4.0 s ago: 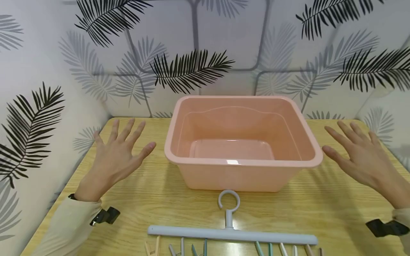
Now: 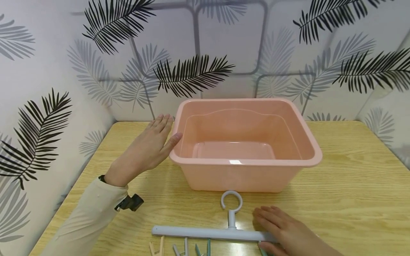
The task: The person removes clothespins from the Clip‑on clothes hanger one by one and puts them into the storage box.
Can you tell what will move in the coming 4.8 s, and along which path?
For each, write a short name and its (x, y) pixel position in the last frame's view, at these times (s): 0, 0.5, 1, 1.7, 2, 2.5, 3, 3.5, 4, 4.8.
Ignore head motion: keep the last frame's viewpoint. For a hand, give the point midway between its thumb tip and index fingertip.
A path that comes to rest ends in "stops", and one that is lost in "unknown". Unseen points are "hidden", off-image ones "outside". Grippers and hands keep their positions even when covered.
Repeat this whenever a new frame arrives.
light blue clip hanger: (232, 234) (232, 234) (232, 234) (232, 234) (233, 231) (237, 226) (243, 220) (254, 205) (263, 191) (281, 148)
yellow clothespin: (157, 249) (157, 249) (157, 249) (156, 251) (154, 250) (155, 248) (155, 245) (159, 231) (159, 224) (167, 169)
gray clothespin: (181, 250) (181, 250) (182, 250) (180, 250) (179, 250) (181, 248) (183, 243) (189, 229) (192, 222) (200, 171)
dark teal clothespin: (204, 250) (204, 250) (204, 250) (203, 251) (203, 250) (207, 247) (211, 243) (219, 231) (225, 223) (234, 174)
right hand: (252, 222) (247, 225) (248, 229) (249, 229) (248, 226) (251, 220) (257, 214) (262, 198) (275, 180) (290, 142)

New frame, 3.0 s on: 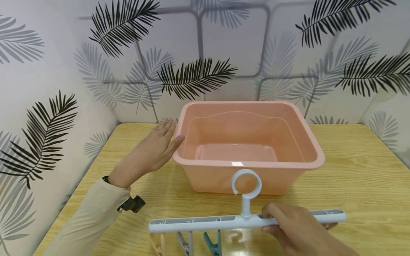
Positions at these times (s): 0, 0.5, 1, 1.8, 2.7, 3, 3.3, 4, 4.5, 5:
light blue clip hanger: (246, 221) (257, 207) (266, 192) (283, 149) (281, 127) (283, 125) (289, 123) stops
yellow clothespin: (158, 245) (163, 231) (163, 223) (171, 169) (183, 142) (188, 140) (193, 137) (194, 139) (186, 142) (179, 139)
gray clothespin: (186, 244) (192, 229) (195, 222) (204, 172) (211, 144) (216, 143) (220, 139) (219, 138) (223, 141) (221, 143)
dark teal clothespin: (214, 244) (222, 232) (229, 223) (237, 174) (238, 147) (241, 144) (246, 142) (245, 141) (248, 143) (247, 145)
right hand: (259, 216) (265, 200) (278, 181) (293, 144) (288, 122) (290, 120) (295, 119) (294, 117) (297, 117) (293, 118)

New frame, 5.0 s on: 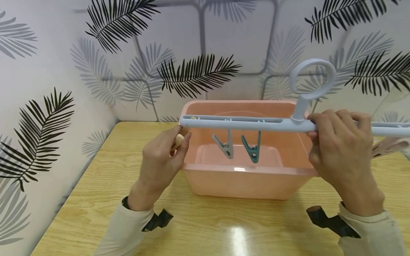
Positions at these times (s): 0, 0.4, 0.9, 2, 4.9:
light blue clip hanger: (297, 125) (300, 126) (304, 127) (319, 122) (327, 122)
yellow clothespin: (179, 140) (179, 140) (183, 141) (201, 135) (230, 154)
gray clothespin: (225, 146) (229, 149) (231, 148) (242, 141) (248, 141)
dark teal clothespin: (252, 149) (259, 152) (262, 151) (272, 146) (279, 147)
left hand: (190, 136) (194, 137) (196, 139) (207, 139) (229, 107)
right hand: (303, 120) (305, 123) (302, 128) (317, 124) (325, 124)

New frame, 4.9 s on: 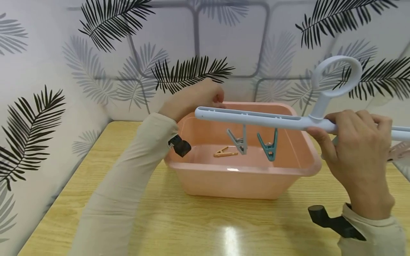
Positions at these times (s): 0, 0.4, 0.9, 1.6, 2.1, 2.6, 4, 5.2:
light blue clip hanger: (314, 124) (304, 127) (301, 128) (300, 128) (299, 129) (294, 135) (295, 136) (284, 132)
gray clothespin: (239, 142) (232, 148) (230, 150) (228, 150) (230, 155) (224, 166) (203, 156) (206, 143)
dark teal clothespin: (269, 147) (262, 152) (259, 154) (258, 154) (257, 157) (259, 167) (254, 166) (242, 158)
left hand: (222, 108) (209, 105) (204, 111) (200, 132) (230, 152) (237, 158) (213, 152) (211, 142)
right hand: (311, 126) (303, 129) (299, 129) (298, 130) (297, 133) (295, 138) (294, 137) (286, 138)

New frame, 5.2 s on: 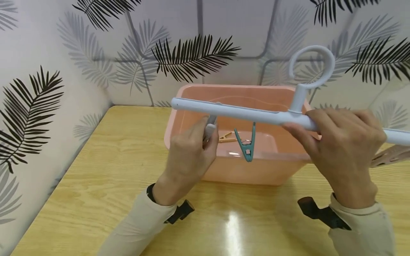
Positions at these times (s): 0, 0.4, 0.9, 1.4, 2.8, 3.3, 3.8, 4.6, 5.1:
light blue clip hanger: (294, 119) (301, 118) (304, 119) (308, 119) (315, 122) (313, 122) (310, 122) (305, 122) (304, 121)
gray clothespin: (209, 130) (213, 135) (199, 135) (183, 118) (227, 80) (212, 143) stops
dark teal clothespin: (247, 146) (255, 147) (260, 148) (266, 150) (274, 154) (272, 155) (270, 154) (265, 153) (265, 152)
left hand: (215, 129) (215, 137) (203, 139) (192, 119) (225, 91) (225, 83) (220, 81) (197, 104) (194, 116)
right hand: (295, 125) (299, 120) (301, 120) (306, 119) (312, 122) (310, 122) (307, 122) (302, 122) (303, 122)

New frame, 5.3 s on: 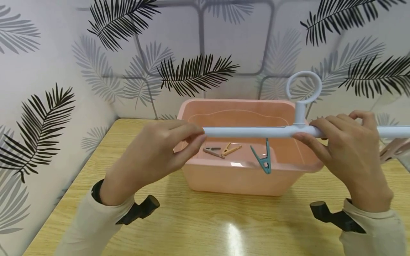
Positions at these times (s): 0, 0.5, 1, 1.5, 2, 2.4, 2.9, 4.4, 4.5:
light blue clip hanger: (300, 131) (301, 130) (302, 131) (296, 135) (295, 136) (290, 135) (285, 134) (293, 133) (293, 134)
dark teal clothespin: (263, 160) (263, 160) (266, 162) (261, 167) (238, 155) (243, 148) (238, 145) (243, 151) (243, 151)
left hand: (205, 141) (238, 169) (258, 168) (267, 162) (246, 158) (241, 150) (234, 146) (253, 157) (253, 156)
right hand: (298, 132) (300, 131) (301, 132) (296, 134) (296, 135) (293, 143) (287, 142) (296, 139) (296, 139)

